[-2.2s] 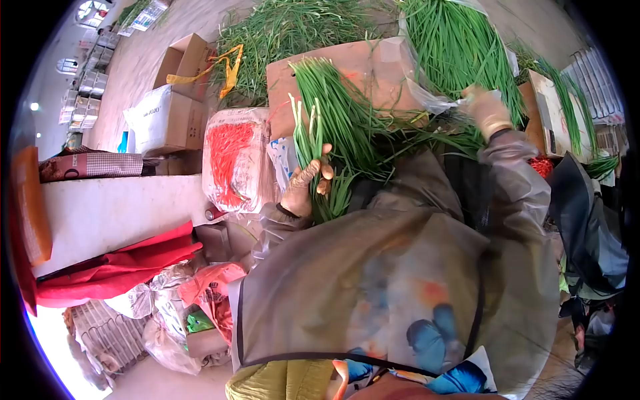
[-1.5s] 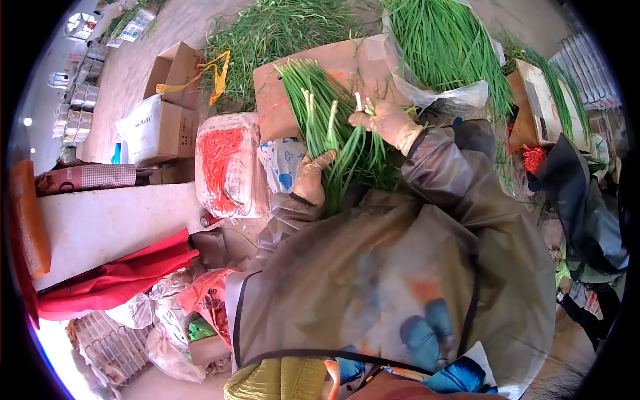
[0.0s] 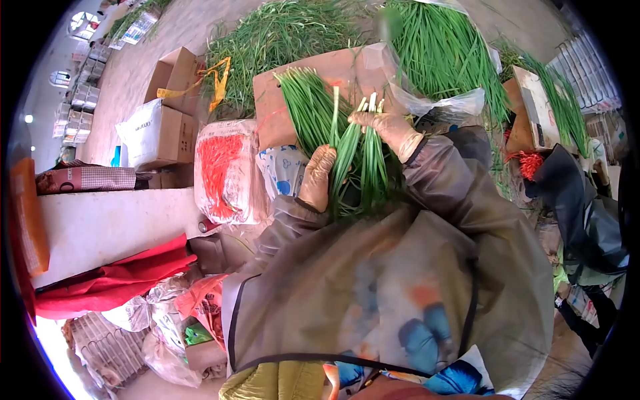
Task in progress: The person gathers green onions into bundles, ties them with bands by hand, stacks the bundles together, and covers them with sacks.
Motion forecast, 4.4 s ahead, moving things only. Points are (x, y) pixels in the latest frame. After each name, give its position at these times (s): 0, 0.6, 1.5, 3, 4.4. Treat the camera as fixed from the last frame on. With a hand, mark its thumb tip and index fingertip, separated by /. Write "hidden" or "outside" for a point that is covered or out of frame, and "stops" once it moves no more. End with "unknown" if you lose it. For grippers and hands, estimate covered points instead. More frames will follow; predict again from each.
small bunch of green onions: (356, 150) (389, 110) (343, 155) (309, 109) hidden
left hand: (334, 153)/(340, 152) (313, 146)/(312, 137) (359, 128)/(367, 129) (309, 117)/(284, 101) (334, 117)/(298, 93)
right hand: (354, 117)/(353, 117) (396, 53)/(392, 54) (338, 78)/(334, 82) (321, 101)/(331, 85) (440, 13)/(455, 11)

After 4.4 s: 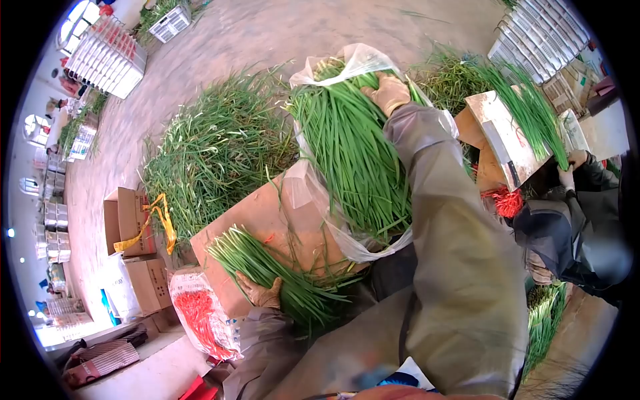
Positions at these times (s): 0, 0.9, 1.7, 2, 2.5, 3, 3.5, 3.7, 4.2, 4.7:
large bunch of green onions: (365, 125) (362, 168) (357, 139) (381, 150) (557, 143) (353, 320) (315, 277) (313, 251) (277, 328) (295, 394)
left hand: (281, 281)/(236, 272) (272, 290)/(233, 280) (310, 308)/(302, 291) (359, 214)/(341, 177) (345, 185)/(335, 161) (375, 341)/(388, 314) (293, 280)/(345, 244) (295, 287)/(349, 240) (288, 335)/(296, 320) outside/(311, 393)
right hand: (363, 89)/(381, 72) (369, 169)/(366, 136) (349, 92)/(349, 71) (362, 92)/(353, 68) unknown

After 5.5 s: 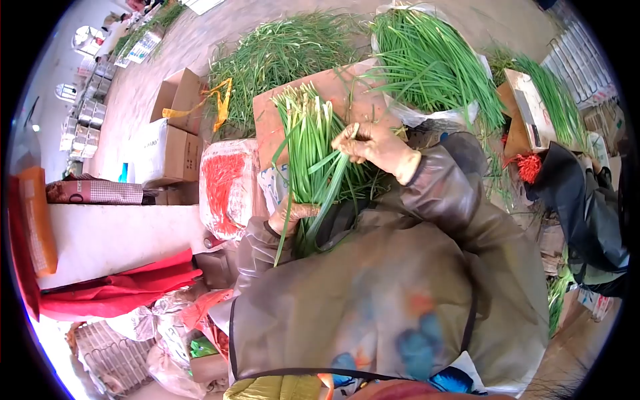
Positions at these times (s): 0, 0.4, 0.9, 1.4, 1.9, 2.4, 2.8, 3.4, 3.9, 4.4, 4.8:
large bunch of green onions: (310, 165) (278, 180) (296, 180) (302, 181) (311, 180) (308, 194) (315, 187) (307, 190) (324, 185) (324, 194) (331, 192)
left hand: (321, 212)/(324, 184) (291, 221)/(301, 185) (295, 214)/(313, 201) (312, 225)/(311, 200) (321, 217)/(322, 191) (302, 214)/(315, 183) (308, 216)/(324, 190) (300, 217)/(301, 197) (317, 220)/(323, 202) (312, 213)/(321, 184) (318, 220)/(325, 195)
right hand: (340, 146)/(337, 145) (410, 80)/(404, 77) (344, 134)/(345, 138) (459, 68)/(459, 68) (340, 134)/(342, 130) (355, 133)/(351, 139) (321, 145)/(322, 142) (382, 116)/(379, 110) (336, 130)/(334, 137) (357, 126)/(357, 125) (360, 134)/(353, 141)

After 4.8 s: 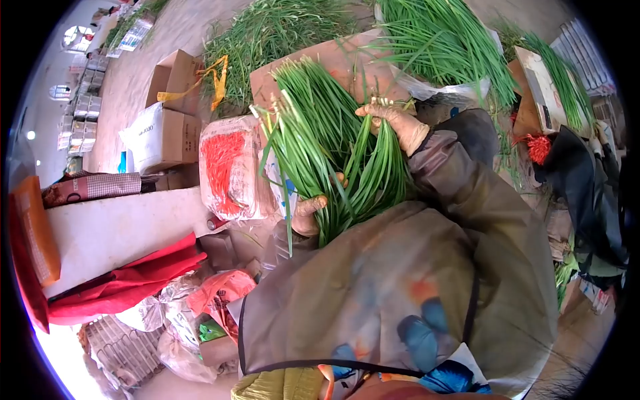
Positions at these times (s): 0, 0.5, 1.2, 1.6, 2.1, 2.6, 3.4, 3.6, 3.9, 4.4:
large bunch of green onions: (338, 170) (336, 152) (335, 151) (339, 152) (408, 106) (350, 127) (360, 128) (353, 133) (348, 133) (350, 117)
left hand: (325, 201)/(331, 174) (329, 199)/(336, 172) (318, 193)/(317, 160) (326, 184)/(321, 157) (247, 229)/(246, 176) (347, 139)/(342, 118) (332, 165)/(335, 144) (319, 165)/(323, 141) (317, 147)/(316, 120) (325, 150)/(333, 129)
right hand: (368, 108)/(360, 114) (326, 104)/(326, 102) (335, 101)/(333, 91) (328, 105)/(327, 99) (407, 48)/(406, 43) (347, 131)/(346, 115) (365, 77)/(361, 67) (356, 84)/(355, 77) (358, 89)/(353, 84) (359, 79)/(351, 71)

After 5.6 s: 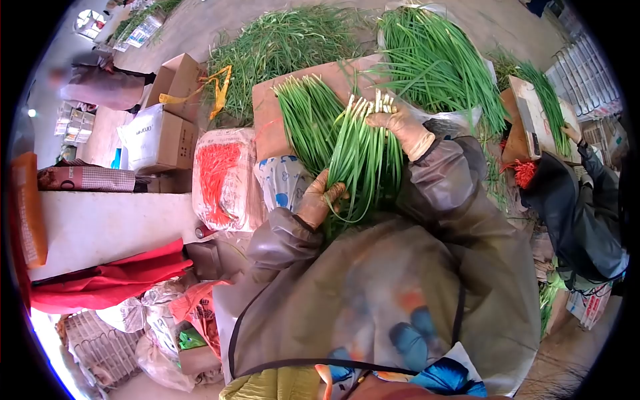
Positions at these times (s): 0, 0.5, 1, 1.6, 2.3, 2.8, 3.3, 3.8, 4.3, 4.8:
large bunch of green onions: (365, 155) (371, 156) (369, 165) (398, 162) (421, 133) (428, 119) (360, 122) (342, 170) (333, 175) (335, 187)
left hand: (344, 187)/(347, 173) (352, 204)/(343, 174) (349, 152)/(344, 139) (326, 143)/(333, 143) (365, 161)/(364, 167) (325, 183)/(322, 167) (366, 92)/(331, 33) (345, 140)/(355, 139) (321, 138)/(355, 130) (327, 136)/(343, 138)
right hand: (369, 121)/(360, 103) (371, 115)/(368, 102) (352, 143)/(336, 116) (389, 133)/(379, 118) (422, 77)/(418, 70) (414, 70)/(407, 65) (333, 65)/(328, 55) (328, 98)/(325, 89) (307, 102)/(304, 94) (302, 120)/(307, 114)

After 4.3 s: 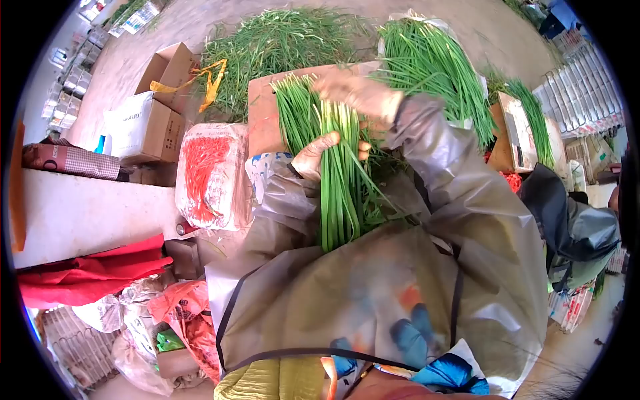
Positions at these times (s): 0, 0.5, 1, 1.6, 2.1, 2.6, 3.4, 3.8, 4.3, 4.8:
large bunch of green onions: (341, 170) (339, 183) (234, 123) (284, 139) (286, 123) (292, 132) (327, 176) (342, 187) (338, 178) (294, 128)
left hand: (335, 132)/(363, 128) (338, 131)/(353, 134) (146, 136)/(142, 128) (198, 104)/(202, 97) (197, 117)/(204, 115) (224, 111)/(233, 109) (305, 132)/(309, 128) (333, 147)/(336, 130) (309, 127)/(309, 111) (208, 120)/(214, 118)
right hand: (323, 95)/(316, 88) (312, 114)/(316, 109) (394, 110)/(393, 106) (394, 94)/(386, 89) (410, 132)/(405, 127) (325, 154)/(329, 138) (375, 129)/(375, 117) (345, 19)/(336, 28) (316, 133)/(325, 134) (424, 102)/(413, 97)

